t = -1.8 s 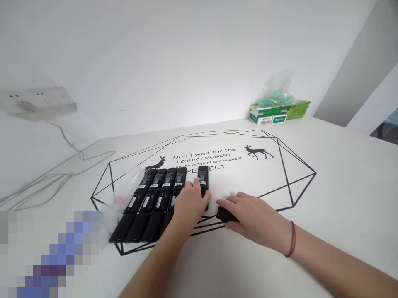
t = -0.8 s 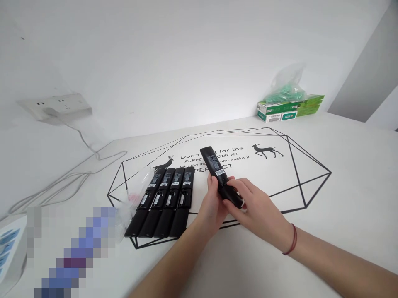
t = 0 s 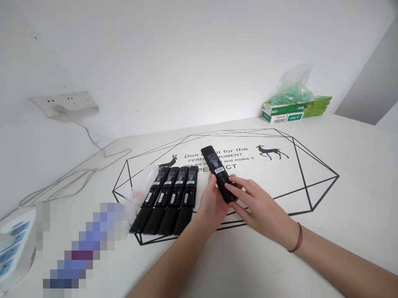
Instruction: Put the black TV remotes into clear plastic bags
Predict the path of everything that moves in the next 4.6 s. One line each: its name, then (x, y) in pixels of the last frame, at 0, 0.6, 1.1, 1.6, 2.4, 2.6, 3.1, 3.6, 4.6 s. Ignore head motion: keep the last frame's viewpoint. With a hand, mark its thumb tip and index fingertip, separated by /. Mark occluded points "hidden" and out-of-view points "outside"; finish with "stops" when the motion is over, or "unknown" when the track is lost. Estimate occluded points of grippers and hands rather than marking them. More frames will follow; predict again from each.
black TV remote: (218, 173) (220, 173) (221, 173) (232, 170) (237, 187) (237, 187) (232, 203) (229, 204) (223, 185)
clear plastic bag: hidden hidden hidden hidden (141, 189) (141, 187) (160, 162) (169, 162) (205, 163)
left hand: (213, 173)/(231, 174) (217, 174)/(225, 170) (222, 174)/(227, 172) (240, 186)/(230, 172) (133, 193)/(129, 181) (132, 181)/(129, 175) (157, 159)/(157, 162) (172, 161)/(173, 162) (218, 177)/(212, 167)
right hand: (236, 202)/(224, 188) (238, 200)/(224, 190) (240, 199)/(226, 189) (234, 199)/(230, 174) (235, 200)/(229, 189) (234, 200)/(229, 190) (233, 215)/(230, 210) (230, 215)/(232, 213) (233, 199)/(230, 180)

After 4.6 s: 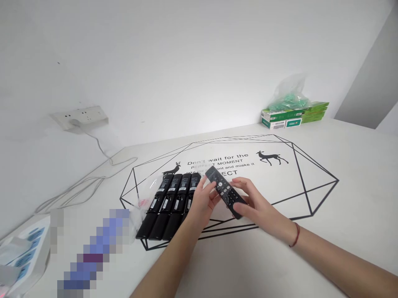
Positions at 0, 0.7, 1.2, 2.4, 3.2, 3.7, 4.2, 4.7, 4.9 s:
black TV remote: (225, 190) (218, 172) (216, 168) (210, 189) (223, 190) (217, 181) (260, 147) (302, 149) (301, 149)
clear plastic bag: (206, 170) (218, 172) (218, 172) (211, 192) (224, 192) (217, 181) (260, 147) (302, 149) (301, 149)
left hand: (219, 182)/(213, 173) (232, 188)/(225, 176) (230, 188)/(225, 175) (208, 173)/(215, 180) (225, 182)/(226, 190) (222, 180)/(219, 180) (228, 184)/(224, 178) (240, 196)/(240, 190) (244, 200)/(245, 195)
right hand: (233, 203)/(231, 186) (237, 194)/(231, 183) (242, 195)/(230, 187) (233, 215)/(226, 224) (234, 204)/(240, 200) (230, 201)/(234, 206) (267, 156)/(264, 166) (312, 155)/(316, 155) (315, 153)/(314, 158)

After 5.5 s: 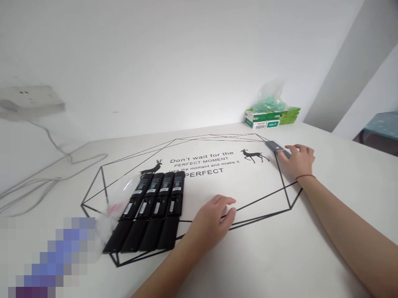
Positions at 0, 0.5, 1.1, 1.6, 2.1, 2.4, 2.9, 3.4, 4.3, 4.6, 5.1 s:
black TV remote: (176, 195) (176, 194) (193, 197) (196, 193) (188, 185) (194, 183) (192, 183) (194, 184) (212, 188) stops
black battery cover: (169, 233) (168, 234) (199, 245) (217, 226) (216, 209) (211, 200) (203, 200) (205, 200) hidden hidden hidden
clear plastic bag: hidden hidden hidden hidden hidden hidden hidden hidden hidden (113, 207) (105, 185)
left hand: (232, 208)/(238, 205) (167, 171)/(172, 176) (198, 198)/(188, 203) (199, 197)/(196, 195) (179, 176)/(197, 180) (185, 180)/(208, 181) (183, 177)/(203, 178) (188, 177)/(208, 180) (103, 200)/(98, 199) (111, 207)/(107, 205) (97, 179)/(89, 180)
right hand: (279, 151)/(283, 148) (169, 255)/(170, 217) (201, 263)/(197, 241) (216, 235)/(217, 230) (217, 213)/(211, 209) (212, 207)/(207, 199) (211, 214)/(198, 196) (213, 211)/(201, 194) (213, 210)/(210, 194) stops

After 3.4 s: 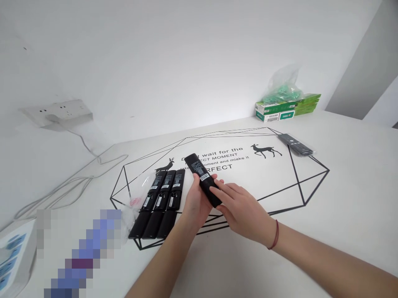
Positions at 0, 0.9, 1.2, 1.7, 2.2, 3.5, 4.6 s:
black TV remote: (203, 180) (221, 183) (221, 182) (220, 184) (210, 196) (206, 194) (207, 170)
clear plastic bag: hidden hidden (135, 199) (127, 181) (144, 175) (169, 162) (208, 175)
left hand: (197, 173)/(216, 176) (126, 193)/(123, 193) (133, 199)/(130, 198) (120, 175)/(114, 176) (136, 170)/(135, 170) (175, 165)/(177, 165) (214, 177)/(215, 177)
right hand: (222, 204)/(209, 188) (222, 203)/(219, 189) (222, 203)/(219, 188) (222, 206)/(217, 189) (222, 218)/(210, 200) (213, 214)/(210, 198) (222, 195)/(215, 186)

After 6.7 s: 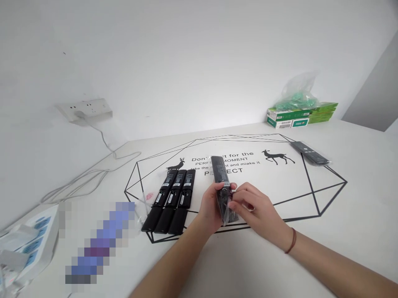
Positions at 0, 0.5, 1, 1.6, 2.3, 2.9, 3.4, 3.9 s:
black TV remote: (223, 189) (230, 190) (232, 189) (227, 177) (232, 173) (285, 156) (301, 152) (301, 148)
clear plastic bag: (223, 190) (230, 191) (232, 191) (227, 177) (232, 173) (285, 156) (301, 152) (301, 148)
left hand: (225, 183)/(233, 188) (234, 189)/(244, 184) (235, 193)/(240, 192) (230, 182)/(215, 164) (232, 179)/(231, 175) (277, 156)/(273, 149) (304, 164)/(292, 150) (303, 162)/(294, 148)
right hand: (232, 202)/(234, 210) (230, 204)/(244, 191) (245, 176)/(256, 185) (233, 197)/(224, 188) (236, 181)/(230, 183) unknown

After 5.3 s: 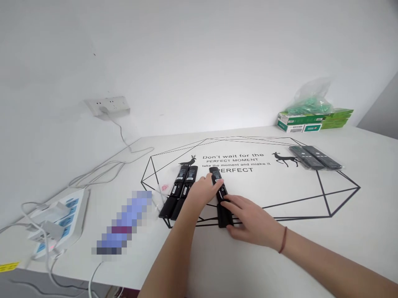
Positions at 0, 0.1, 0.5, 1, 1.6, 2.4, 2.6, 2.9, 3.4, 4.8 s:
black TV remote: (218, 184) (219, 184) (222, 183) (221, 169) (224, 172) (231, 177) (232, 177) (232, 177) (239, 172) (245, 175)
black battery cover: (225, 214) (231, 216) (239, 202) (244, 189) (242, 189) (238, 192) (239, 192) (240, 192) hidden hidden
left hand: (221, 181)/(214, 178) (227, 183)/(219, 176) (226, 185)/(219, 181) (230, 176)/(224, 175) (223, 173)/(239, 177) (231, 172)/(246, 177) (232, 172)/(246, 178) (232, 172)/(246, 177) (246, 180)/(232, 165) (165, 187)/(164, 184)
right hand: (232, 224)/(220, 206) (242, 224)/(226, 209) (244, 211)/(239, 209) (249, 196)/(242, 191) (245, 196)/(239, 187) (245, 199)/(236, 189) (245, 198)/(237, 189) (246, 199)/(237, 189) (246, 193)/(242, 179) (244, 197)/(245, 189)

